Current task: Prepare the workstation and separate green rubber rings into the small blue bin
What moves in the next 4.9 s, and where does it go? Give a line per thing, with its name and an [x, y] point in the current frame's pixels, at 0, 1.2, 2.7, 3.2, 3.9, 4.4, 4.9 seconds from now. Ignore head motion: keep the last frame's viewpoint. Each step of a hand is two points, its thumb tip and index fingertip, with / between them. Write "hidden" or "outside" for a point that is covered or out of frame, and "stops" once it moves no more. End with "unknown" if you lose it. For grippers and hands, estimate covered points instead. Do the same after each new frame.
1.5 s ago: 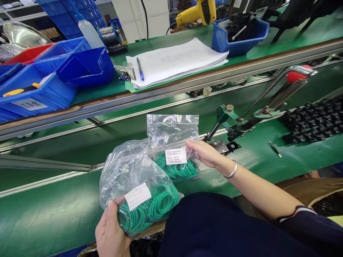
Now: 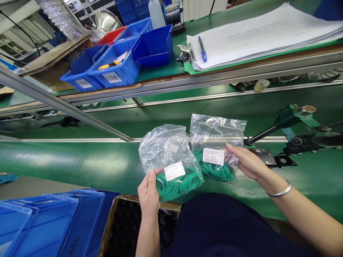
large clear bag of green rubber rings: [170, 163] [170, 165] [174, 162] [174, 163] [205, 171] [118, 169] [126, 164]
left hand: [144, 171]/[151, 170] [147, 167]/[151, 166] [152, 163]/[156, 164] [152, 162]/[156, 163] [180, 170]/[186, 179] [93, 187]/[103, 184] [108, 176]/[113, 175]
right hand: [218, 144]/[211, 152] [220, 140]/[213, 149] [218, 140]/[213, 148] [218, 139]/[213, 147] [201, 157]/[199, 162] [168, 158]/[168, 161] [154, 177]/[158, 182]

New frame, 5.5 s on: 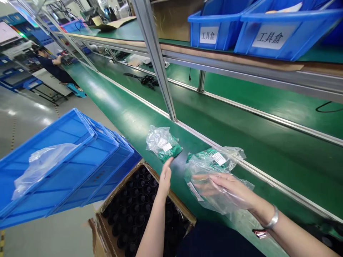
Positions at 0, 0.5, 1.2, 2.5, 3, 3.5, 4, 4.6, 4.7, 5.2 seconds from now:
labelled clear bag of green rubber rings: [214, 189] [245, 220] [238, 209] [233, 194] [228, 189] [228, 186] [205, 175] [163, 151] stops
left hand: [160, 167]/[163, 158] [215, 214]/[224, 216] [215, 205]/[222, 199] [204, 197]/[204, 174] [199, 192]/[202, 172] [200, 186]/[202, 170] [187, 179]/[189, 176] [161, 159]/[151, 155] [184, 169]/[177, 157] [187, 163]/[185, 170]
right hand: [202, 176]/[189, 176] [248, 174]/[222, 186] [294, 232]/[257, 212] [297, 229]/[263, 193] [287, 220]/[258, 189] [280, 211]/[256, 186] [283, 199]/[255, 180] [254, 196]/[242, 196] [249, 197]/[241, 197] [239, 201]/[231, 194]

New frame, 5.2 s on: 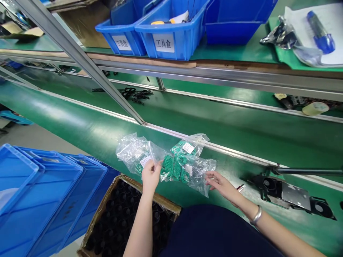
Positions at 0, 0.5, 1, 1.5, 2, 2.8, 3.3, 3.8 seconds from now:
small clear bag of green rubber rings: [167, 164] [193, 198] [196, 201] [195, 199] [198, 191] [212, 191] [236, 175] [239, 170]
left hand: [152, 162]/[152, 169] [179, 175]/[174, 157] [173, 207]/[182, 190] [176, 188]/[180, 198] [169, 179]/[178, 177] [187, 190]/[187, 184] [178, 179]/[176, 173] [181, 176]/[179, 174]
right hand: [198, 179]/[195, 174] [197, 171]/[187, 176] [197, 213]/[190, 190] [206, 180]/[197, 174] [203, 198]/[198, 191] [221, 183]/[206, 180] [240, 164]/[228, 161] [236, 170]/[237, 172]

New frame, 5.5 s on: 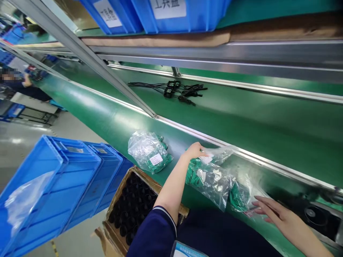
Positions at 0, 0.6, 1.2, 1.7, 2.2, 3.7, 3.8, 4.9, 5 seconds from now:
labelled clear bag of green rubber rings: [209, 157] [200, 165] [190, 212] [192, 242] [198, 245] [200, 221] [200, 219] [202, 202] [201, 201]
left hand: [198, 155]/[196, 152] [182, 165]/[183, 175] [166, 193]/[178, 191] [170, 244]/[172, 205] [166, 244]/[167, 209] [159, 237]/[172, 214] [158, 236]/[172, 213] [157, 215]/[167, 203] [157, 213]/[168, 202]
right hand: [251, 203]/[245, 196] [229, 193]/[233, 164] [202, 214]/[197, 205] [215, 246]/[203, 229] [225, 253]/[209, 234] [229, 235]/[213, 215] [228, 233]/[213, 214] [233, 221]/[216, 207] [233, 219]/[215, 205]

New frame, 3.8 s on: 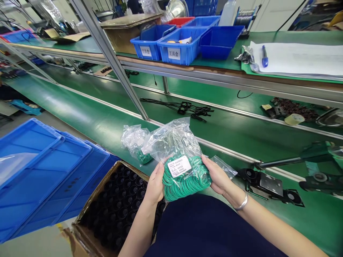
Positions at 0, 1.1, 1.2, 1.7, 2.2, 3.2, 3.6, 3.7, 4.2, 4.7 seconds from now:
labelled clear bag of green rubber rings: [179, 161] [180, 158] [180, 158] [180, 157] [183, 162] [151, 148] [138, 151] stops
labelled zip bag of green rubber rings: [187, 165] [187, 165] [187, 165] [187, 165] [187, 165] [187, 165] [183, 162] [186, 165] [185, 166] [179, 160]
left hand: [154, 162]/[161, 157] [152, 155]/[158, 155] [152, 155]/[158, 155] [153, 153]/[158, 154] [162, 156]/[165, 157] [136, 148]/[137, 150] [122, 146]/[122, 148] unknown
right hand: [193, 155]/[186, 154] [195, 151]/[188, 152] [195, 151]/[188, 152] [193, 149]/[186, 151] [187, 152]/[183, 154] [181, 153]/[181, 157] [182, 154]/[182, 155] [188, 155]/[189, 151] [189, 160]/[192, 157] [180, 137]/[180, 144]

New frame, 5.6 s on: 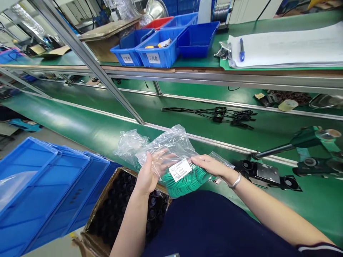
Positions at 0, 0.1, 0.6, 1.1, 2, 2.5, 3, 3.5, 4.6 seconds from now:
labelled zip bag of green rubber rings: [176, 164] [175, 165] [176, 170] [177, 171] [180, 167] [150, 158] [141, 155] [150, 160] [143, 158]
left hand: [142, 151]/[158, 148] [141, 151]/[154, 147] [137, 153]/[145, 148] [136, 162]/[151, 154] [172, 182]/[170, 171] [147, 176]/[148, 168] [130, 160]/[127, 158] [143, 166]/[143, 162] [133, 166]/[137, 164]
right hand: [183, 160]/[175, 165] [184, 161]/[176, 166] [186, 164]/[177, 170] [187, 164]/[178, 167] [183, 161]/[178, 160] [154, 158]/[152, 160] [141, 157]/[146, 145] [151, 155]/[152, 155] [131, 136]/[132, 139]

